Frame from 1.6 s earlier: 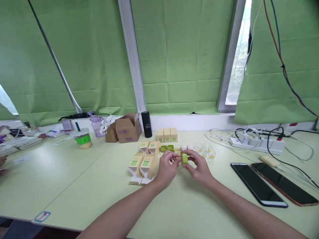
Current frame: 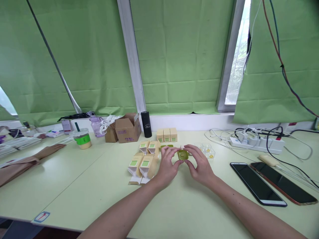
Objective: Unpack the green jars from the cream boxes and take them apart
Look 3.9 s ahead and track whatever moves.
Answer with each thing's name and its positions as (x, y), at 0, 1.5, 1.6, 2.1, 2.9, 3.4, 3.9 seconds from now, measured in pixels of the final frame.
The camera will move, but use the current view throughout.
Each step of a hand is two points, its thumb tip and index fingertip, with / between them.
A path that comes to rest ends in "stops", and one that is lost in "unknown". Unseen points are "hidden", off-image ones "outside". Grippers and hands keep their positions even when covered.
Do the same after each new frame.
green jar lid: (183, 155) (183, 158) (183, 158) (183, 156) (180, 154) (169, 145) (166, 144)
left hand: (182, 160)/(182, 149) (182, 161)/(185, 152) (182, 161)/(184, 152) (181, 160)/(183, 151) (178, 158)/(181, 150) (170, 148)/(166, 141) (168, 146)/(165, 142)
right hand: (188, 160)/(183, 149) (189, 156)/(186, 160) (189, 156)/(186, 160) (188, 156)/(186, 160) (187, 158)/(184, 160) (185, 152)/(183, 155) (179, 151)/(177, 153)

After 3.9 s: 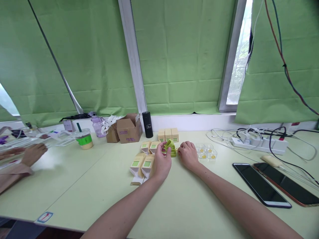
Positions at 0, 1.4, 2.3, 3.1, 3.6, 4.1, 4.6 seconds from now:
green jar lid: (168, 144) (177, 147) (166, 153) stops
left hand: (170, 147)/(167, 143) (174, 148)/(174, 151) (160, 154)/(162, 157) (162, 154)/(162, 157) (161, 154)/(163, 157) (165, 141)/(167, 143) (173, 139)/(175, 129)
right hand: (181, 151)/(179, 153) (181, 176)/(178, 178) (181, 176)/(178, 178) (177, 169)/(175, 160) (177, 169)/(175, 162) (181, 176)/(180, 177) (181, 176)/(179, 176)

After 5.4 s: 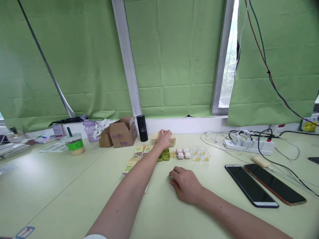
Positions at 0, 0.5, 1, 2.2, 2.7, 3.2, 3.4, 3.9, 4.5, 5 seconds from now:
cream box with green label: (171, 140) (174, 153) (176, 168) (174, 167) (174, 167) (174, 166) (174, 165) (174, 164) (174, 164) (176, 163)
left hand: (170, 141)/(172, 136) (170, 154)/(174, 149) (173, 171)/(171, 156) (173, 172)/(171, 156) (176, 173)/(172, 161) (177, 174)/(172, 162) (175, 172)/(172, 162) (171, 170)/(175, 166) (170, 168)/(174, 165) (169, 171)/(174, 162)
right hand: (174, 181)/(172, 180) (182, 171)/(181, 172) (187, 170)/(186, 170) (186, 168)/(183, 167) (183, 164)/(186, 166) (182, 167)/(182, 161) (181, 168)/(181, 162) (181, 171)/(180, 163) (182, 170)/(181, 163) (188, 163)/(185, 161)

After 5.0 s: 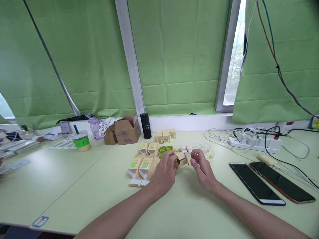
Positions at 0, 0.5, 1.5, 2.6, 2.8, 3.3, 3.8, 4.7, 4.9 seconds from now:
clear jar with green lid: hidden (178, 159) (177, 159) (177, 159) (177, 160) (178, 160) (180, 161) (182, 159) (189, 160)
left hand: (173, 167)/(178, 158) (174, 166)/(178, 153) stops
right hand: (193, 159)/(190, 157) (196, 155)/(192, 153) (188, 174)/(175, 171) (188, 166)/(184, 164) (187, 167)/(181, 160) (186, 167)/(181, 159) (184, 161)/(182, 161) (188, 156)/(187, 159) (192, 152)/(191, 157)

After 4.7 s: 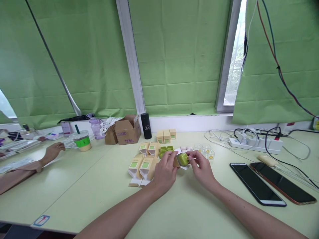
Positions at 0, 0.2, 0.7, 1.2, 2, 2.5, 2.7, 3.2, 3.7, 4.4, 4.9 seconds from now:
cream box with green label: (178, 159) (178, 159) (180, 159) (180, 158) (171, 151) (171, 151) (172, 152) (177, 158) (179, 158) (183, 153) (182, 153)
clear jar with green lid: (183, 159) (190, 160) (187, 179) (193, 164) (191, 165) (190, 166) stops
left hand: (175, 166)/(177, 152) (174, 167)/(178, 152) (176, 167)/(183, 155) (170, 164)/(177, 151) (171, 158)/(168, 144) (170, 153)/(165, 145) (170, 154)/(168, 147) (173, 155)/(171, 149) (174, 154)/(173, 147) (179, 159)/(178, 153) (181, 162)/(178, 152)
right hand: (189, 156)/(188, 159) (193, 152)/(192, 157) (182, 165)/(187, 169) (190, 155)/(194, 160) (191, 154)/(191, 157) (189, 157)/(187, 160) (189, 158)/(186, 160) (186, 159)/(183, 157) (185, 158)/(182, 157) (190, 153)/(187, 151) (188, 154)/(186, 152)

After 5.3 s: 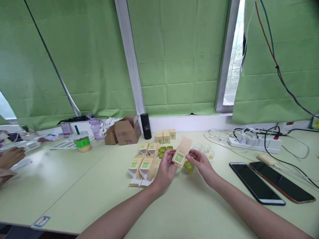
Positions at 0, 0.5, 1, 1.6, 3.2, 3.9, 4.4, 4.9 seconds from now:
cream box with green label: (181, 154) (182, 153) (182, 153) (181, 156) (180, 156) (189, 163) (190, 162) (176, 142)
left hand: (180, 162)/(176, 152) (181, 163)/(176, 153) (175, 158)/(177, 152) (181, 162)/(176, 154) (177, 156)/(179, 153) (174, 167)/(184, 166) (175, 166)/(183, 166) (174, 144)/(171, 149)
right hand: (186, 155)/(184, 153) (188, 153)/(184, 153) (189, 152)/(185, 154) (187, 152)/(187, 153) (186, 155)/(186, 156) (193, 149)/(189, 153) (192, 151)/(188, 154) (187, 157)/(187, 155)

